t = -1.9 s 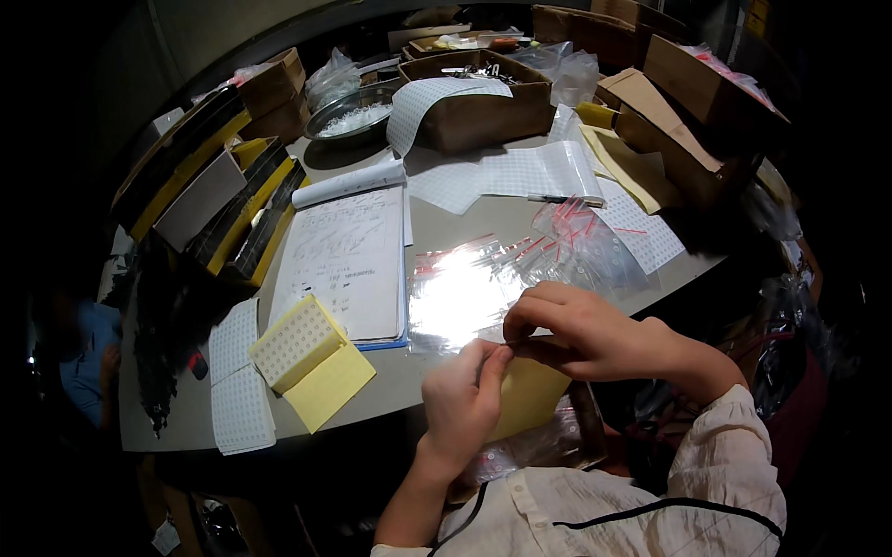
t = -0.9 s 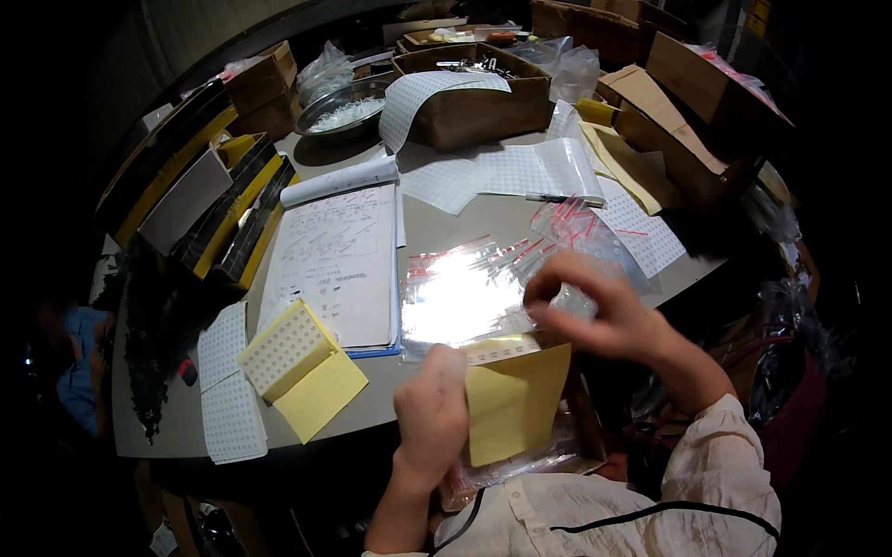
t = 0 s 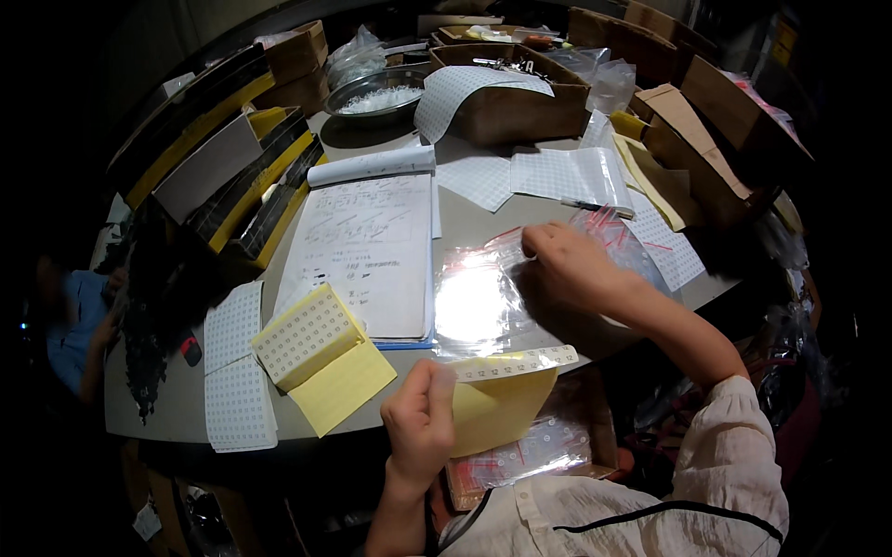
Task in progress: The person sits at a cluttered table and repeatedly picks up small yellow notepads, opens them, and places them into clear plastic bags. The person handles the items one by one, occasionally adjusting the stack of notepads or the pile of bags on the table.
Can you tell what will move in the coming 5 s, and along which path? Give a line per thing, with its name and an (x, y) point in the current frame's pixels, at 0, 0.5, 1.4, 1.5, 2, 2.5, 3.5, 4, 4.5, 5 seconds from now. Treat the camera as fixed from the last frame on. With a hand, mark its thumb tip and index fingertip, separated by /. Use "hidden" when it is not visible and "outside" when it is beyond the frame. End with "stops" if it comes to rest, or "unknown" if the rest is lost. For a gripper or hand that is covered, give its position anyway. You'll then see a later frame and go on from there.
yellow sticker backing sheet: (499, 401) (499, 399) (521, 418) (523, 417) (504, 412) (502, 413) (501, 408) stops
left hand: (444, 371)/(447, 387) (438, 371)/(442, 388) (497, 390)/(495, 381) (501, 383)/(497, 376) (476, 357)/(470, 360) (477, 365)/(472, 366) (470, 367)/(466, 364) (472, 363)/(469, 363) (472, 354)/(468, 358) (479, 366)/(475, 366)
right hand: (528, 272)/(535, 249) (582, 275)/(587, 234) (548, 383)/(543, 365) (551, 381)/(543, 361) (557, 353)/(552, 340) (549, 247)/(558, 232) (579, 307)/(575, 271) (543, 358)/(534, 341) (559, 364)/(548, 356) (547, 292)/(565, 275)

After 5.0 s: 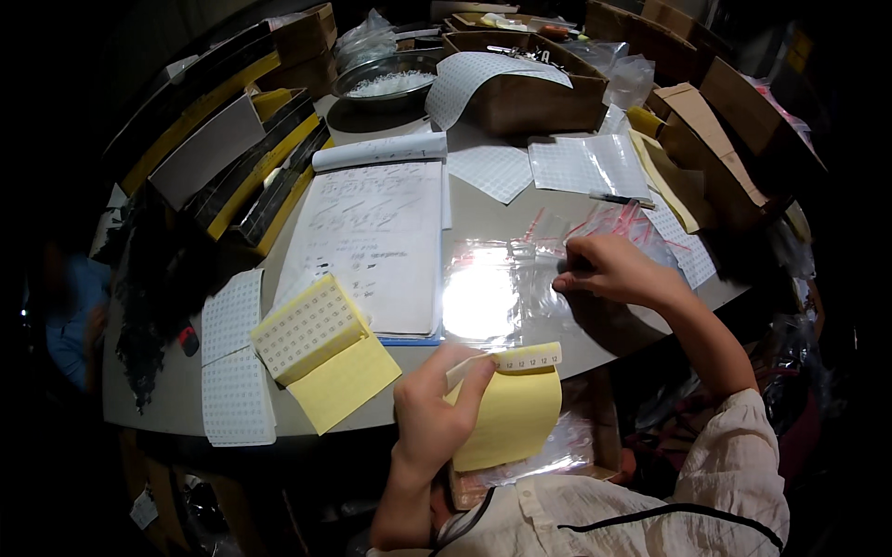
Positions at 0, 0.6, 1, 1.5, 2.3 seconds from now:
yellow sticker backing sheet: (509, 407) (543, 424) (549, 422) (558, 403) (584, 423)
left hand: (485, 365)/(481, 364) (555, 374)/(552, 357) (556, 376)/(550, 364) (531, 379)/(532, 368) (474, 372)/(481, 347)
right hand: (557, 289)/(576, 272) (591, 272)/(606, 253) (544, 285)/(550, 265) (588, 390)/(571, 342) (612, 393)/(589, 376)

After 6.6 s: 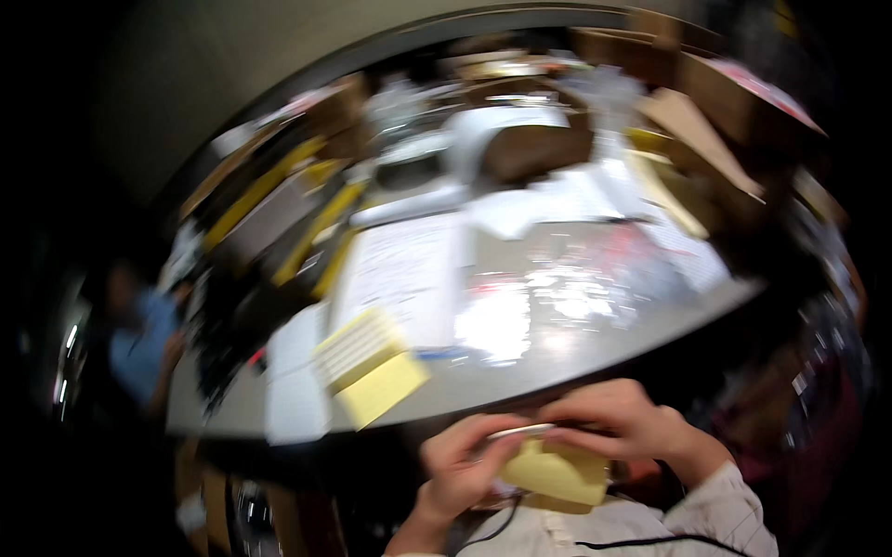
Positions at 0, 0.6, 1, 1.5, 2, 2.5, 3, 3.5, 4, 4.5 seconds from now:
yellow sticker backing sheet: (555, 466) (502, 482) hidden hidden hidden (509, 464) (504, 473) (482, 483) (503, 467) (502, 467)
left hand: (512, 439)/(512, 424) (468, 453)/(469, 449) (467, 413)/(461, 393) (522, 369)/(520, 351) (531, 361)/(529, 347) (454, 428)/(453, 417) (465, 451)/(454, 445) (442, 456)/(437, 447) (466, 435)/(470, 429) (495, 412)/(483, 412)
right hand: (551, 439)/(543, 422) (503, 458)/(497, 444) (499, 436)/(494, 422) (528, 411)/(519, 398) (547, 426)/(536, 407) (523, 448)/(506, 435) (509, 387)/(507, 380) (485, 405)/(476, 393) (523, 384)/(528, 375) (533, 388)/(530, 372)

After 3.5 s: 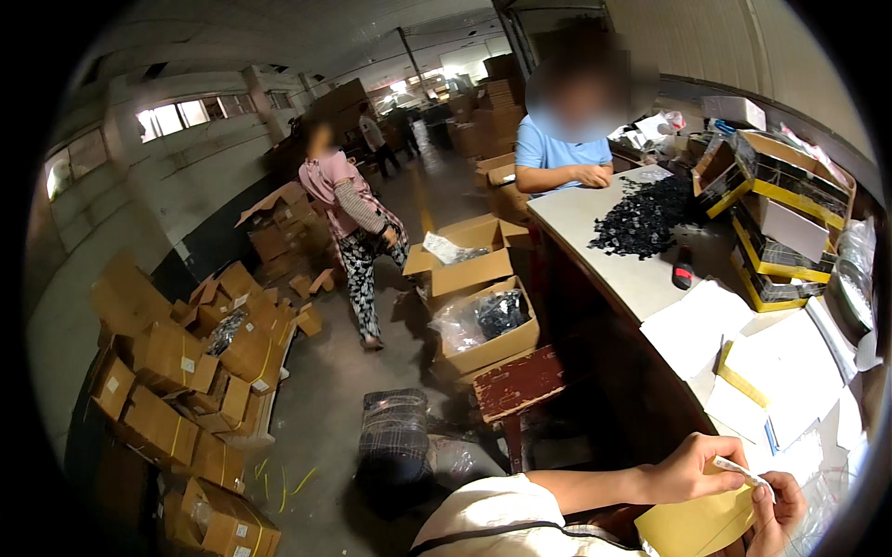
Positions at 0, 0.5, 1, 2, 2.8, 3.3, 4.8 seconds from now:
yellow sticker backing sheet: (697, 521) (717, 531) (715, 530) (717, 515) (711, 513) (705, 513) (731, 521)
left hand: (739, 483)/(738, 475) (760, 492)/(759, 492) (770, 503)/(767, 494) (775, 481)/(772, 474) (749, 518)/(756, 511) (741, 524)/(745, 515) (753, 501)/(755, 498)
right hand: (758, 492)/(759, 480) (777, 511)/(779, 511) (774, 520)/(787, 511) (760, 534)/(765, 521) (808, 518)/(810, 519) (780, 507)/(792, 505) (753, 545)/(767, 532)

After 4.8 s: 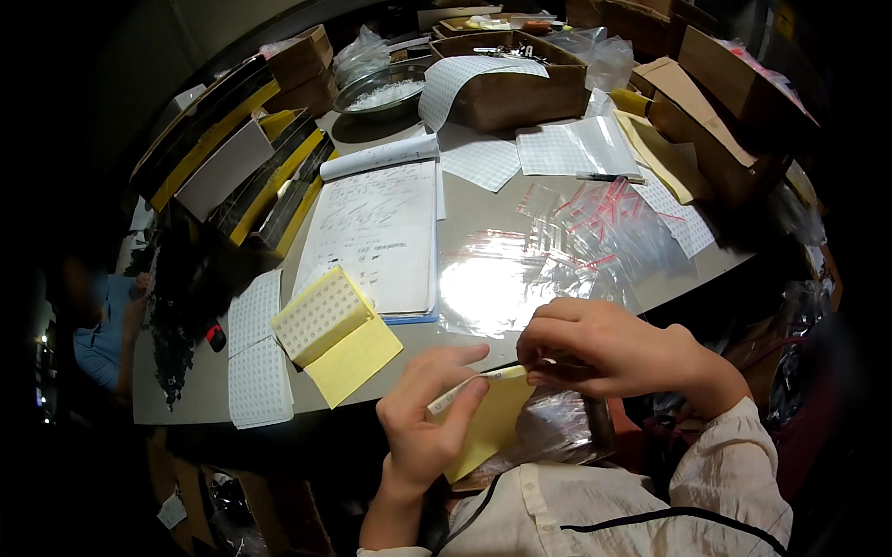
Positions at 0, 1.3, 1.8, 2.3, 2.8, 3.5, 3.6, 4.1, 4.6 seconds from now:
yellow sticker backing sheet: (488, 418) (511, 398) (536, 411) (550, 408) (540, 405) (523, 398) (527, 398) (538, 399) (514, 422)
left hand: (476, 382)/(474, 377) (496, 364)/(491, 356) (549, 373)/(544, 365) (557, 384)/(547, 377) (537, 370)/(525, 366) (499, 368)/(489, 364) (502, 373)/(491, 369) (502, 382)/(503, 373) (490, 372)/(491, 372)
right hand: (546, 378)/(540, 354) (573, 305)/(573, 295) (551, 295)/(545, 281) (546, 282)/(549, 262) (553, 281)/(559, 243) (607, 311)/(586, 295) (597, 318)/(582, 302) (575, 378)/(561, 357) (556, 385)/(530, 366)

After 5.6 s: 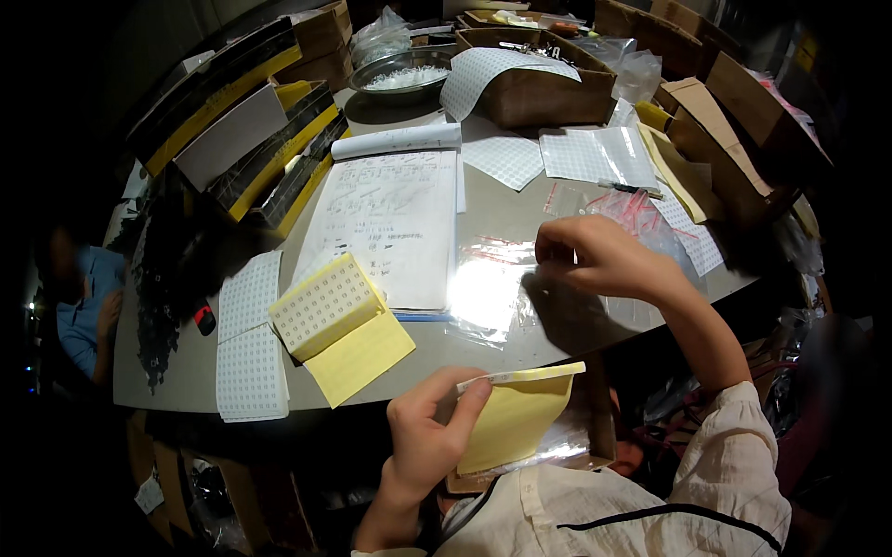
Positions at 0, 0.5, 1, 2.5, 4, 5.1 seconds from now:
yellow sticker backing sheet: (513, 415) (515, 411) (519, 396) (467, 419) (529, 415) (518, 427)
left hand: (481, 383)/(480, 377) (479, 380)/(478, 373) (468, 376)/(476, 361) (396, 402)/(399, 408) (502, 393)/(496, 386) (491, 367)/(496, 375)
right hand: (553, 274)/(555, 256) (581, 264)/(585, 248) (554, 251)/(554, 231) (573, 328)/(560, 313) (559, 285)/(570, 253) (544, 397)/(523, 378)

